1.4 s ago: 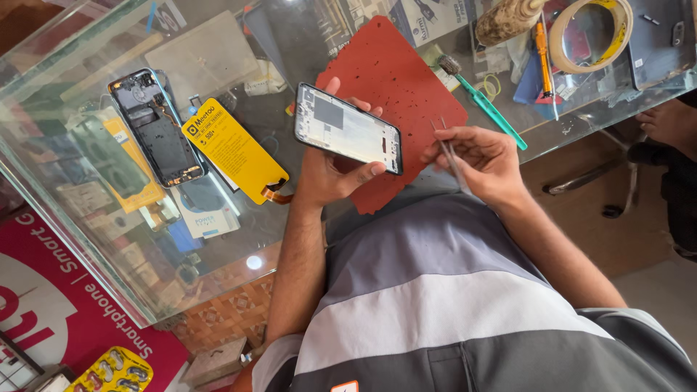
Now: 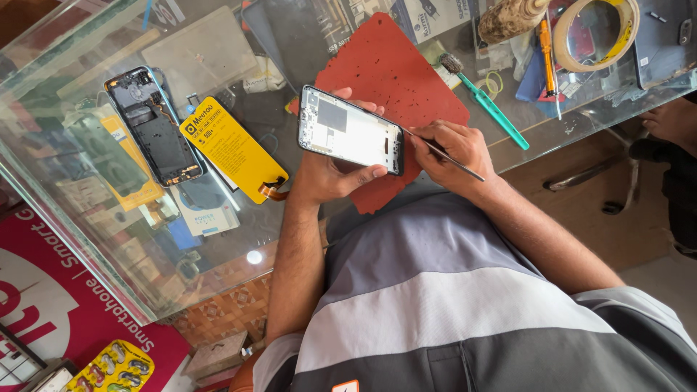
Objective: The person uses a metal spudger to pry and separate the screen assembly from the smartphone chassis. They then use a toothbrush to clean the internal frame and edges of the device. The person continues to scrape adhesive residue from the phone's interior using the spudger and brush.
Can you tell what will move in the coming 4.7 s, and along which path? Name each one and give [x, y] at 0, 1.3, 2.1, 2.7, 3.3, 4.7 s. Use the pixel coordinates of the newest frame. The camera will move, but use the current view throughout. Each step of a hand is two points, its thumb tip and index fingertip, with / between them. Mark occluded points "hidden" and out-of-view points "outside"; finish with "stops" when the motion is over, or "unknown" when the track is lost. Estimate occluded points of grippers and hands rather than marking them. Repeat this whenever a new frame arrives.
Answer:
silver and black phone frame: [351, 131] [364, 168] [351, 151] [351, 142] [348, 132] [359, 162]
metal tweezers-like spudger: [444, 156] [443, 162] [491, 121] [533, 79] stops
green toothbrush: [486, 102] [486, 102] [486, 102] [491, 56] [440, 135] [422, 141]
left hand: [384, 171]/[349, 94] [399, 190]/[364, 138] [390, 178]/[346, 112] [387, 168]/[340, 103] [379, 160]/[338, 96] [400, 174]/[354, 130]
right hand: [413, 140]/[417, 133] [407, 141]/[420, 139] [486, 101]/[474, 80] [472, 75]/[473, 52] [453, 149]/[410, 117] [428, 167]/[404, 113]

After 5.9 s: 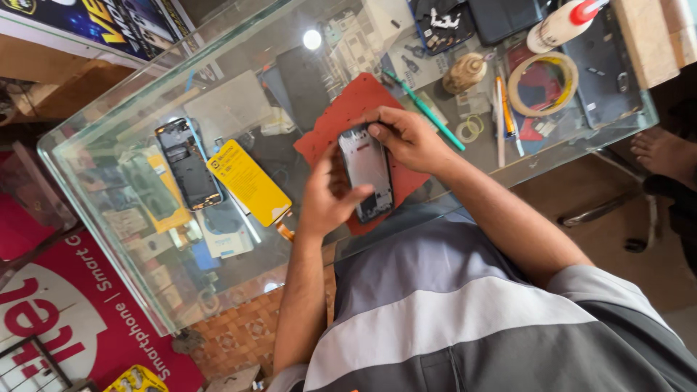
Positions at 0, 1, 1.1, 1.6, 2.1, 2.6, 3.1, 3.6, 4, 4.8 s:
silver and black phone frame: [366, 172] [335, 164] [334, 165] [335, 163] [332, 161] [328, 157] [331, 157] [335, 164] [345, 179] [346, 159]
grimy squeeze bottle with nozzle: [466, 72] [379, 142] [376, 143] [373, 143] [417, 209] [419, 223] [425, 214] [428, 209] [425, 178] [454, 63]
left hand: [365, 190]/[342, 147] [331, 152]/[304, 116] [331, 152]/[304, 116] [330, 152]/[305, 115] [328, 151]/[305, 113] [328, 152]/[302, 113] [330, 150]/[304, 110] [332, 151]/[316, 113] [345, 164]/[344, 124] [345, 148]/[320, 105]
right hand: [371, 131]/[358, 121] [376, 152]/[375, 120] [374, 154]/[371, 121] [372, 153]/[368, 120] [417, 221]/[412, 190] [419, 234]/[413, 201] [422, 224]/[421, 192] [430, 222]/[422, 189] [424, 190]/[422, 158] [428, 111]/[436, 99]

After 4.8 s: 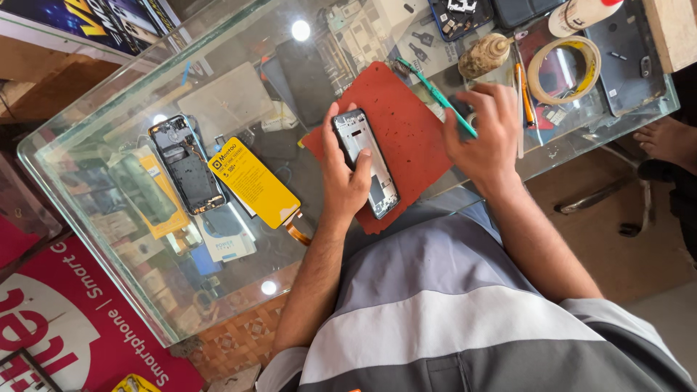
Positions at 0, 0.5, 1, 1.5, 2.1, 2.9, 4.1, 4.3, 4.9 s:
metal tweezers-like spudger: [519, 111] [456, 108] [389, 104] [372, 111] [371, 112] [378, 124] [424, 192] [420, 201] [419, 197]
left hand: [364, 151]/[336, 107] [365, 153]/[339, 107] [365, 150]/[340, 103] [364, 152]/[342, 106] [364, 152]/[341, 105] [364, 151]/[339, 104] [356, 158]/[317, 109] stops
right hand: [454, 110]/[464, 97] [512, 106]/[518, 104] [396, 120]/[384, 100] [391, 131]/[373, 108] [390, 131]/[372, 109] [391, 142]/[382, 135] [432, 206]/[422, 188] [424, 211]/[415, 195] [419, 212]/[410, 191]

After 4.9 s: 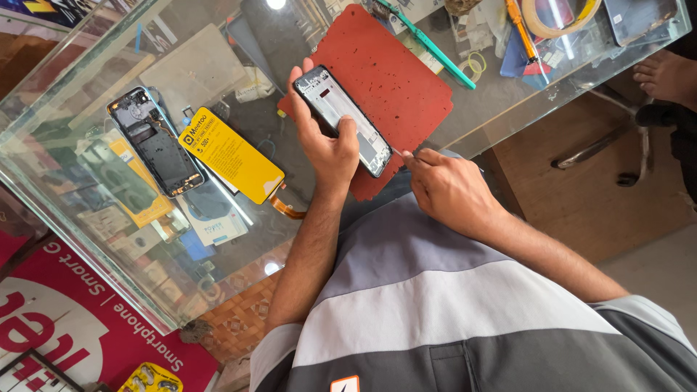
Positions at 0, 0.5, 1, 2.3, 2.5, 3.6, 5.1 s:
metal tweezers-like spudger: [412, 159] [406, 152] [400, 142] [363, 90] [357, 83] [343, 73] [360, 92]
right hand: [413, 175]/[402, 153] [411, 174]/[398, 145] [405, 160]/[391, 133] [372, 107]/[354, 78] [369, 101]/[355, 74] [358, 94]/[341, 66] [369, 109]/[358, 88]

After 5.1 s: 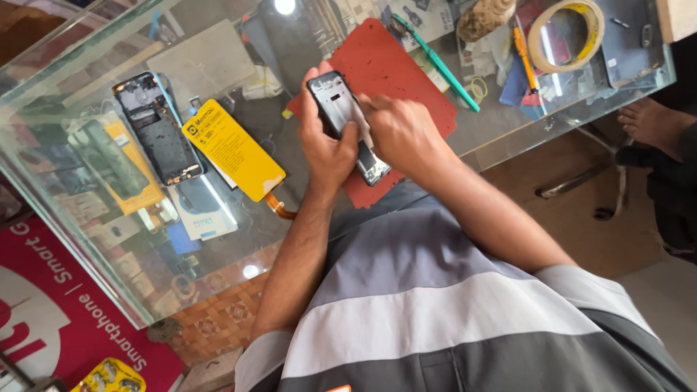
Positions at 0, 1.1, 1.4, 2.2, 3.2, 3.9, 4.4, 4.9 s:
silver and black phone frame: [348, 127] [343, 119] [345, 121] [348, 119] [347, 121] [362, 132] stops
metal tweezers-like spudger: [363, 101] [397, 157] [406, 164] [409, 168] [389, 143] [445, 107] [417, 93] [419, 87]
left hand: [345, 122]/[311, 69] [339, 116]/[307, 62] [345, 124]/[305, 66] [347, 123]/[307, 64] [345, 119]/[310, 64] [359, 129]/[334, 68] [363, 131]/[341, 71] [364, 129]/[341, 69]
right hand: [370, 118]/[361, 98] [405, 175]/[395, 151] [410, 177]/[400, 152] [408, 181]/[398, 156] [389, 157]/[380, 133] [408, 118]/[402, 103] [394, 87]/[389, 58] [398, 81]/[404, 70]

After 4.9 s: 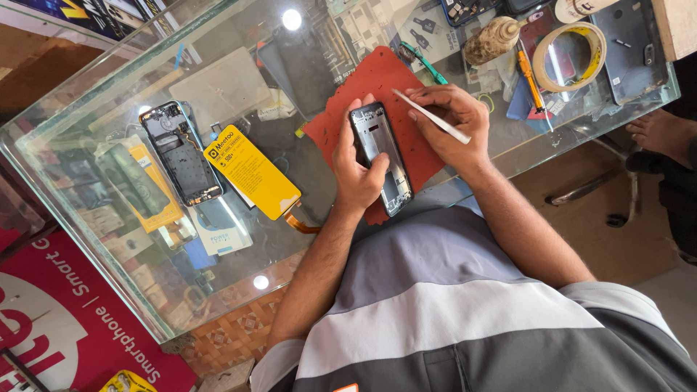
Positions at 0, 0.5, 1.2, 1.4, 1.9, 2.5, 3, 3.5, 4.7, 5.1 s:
metal tweezers-like spudger: [432, 117] [423, 104] [419, 102] [421, 117] [446, 188] [441, 180] [424, 147] [430, 151] [429, 157] [428, 143]
right hand: [413, 111]/[419, 101] [403, 107]/[417, 100] [398, 100]/[412, 97] [404, 116]/[417, 114] [428, 184]/[437, 183] [429, 180]/[436, 180] [418, 138]/[419, 137] [422, 141]/[421, 138] [422, 152]/[427, 152] [422, 137]/[423, 135]

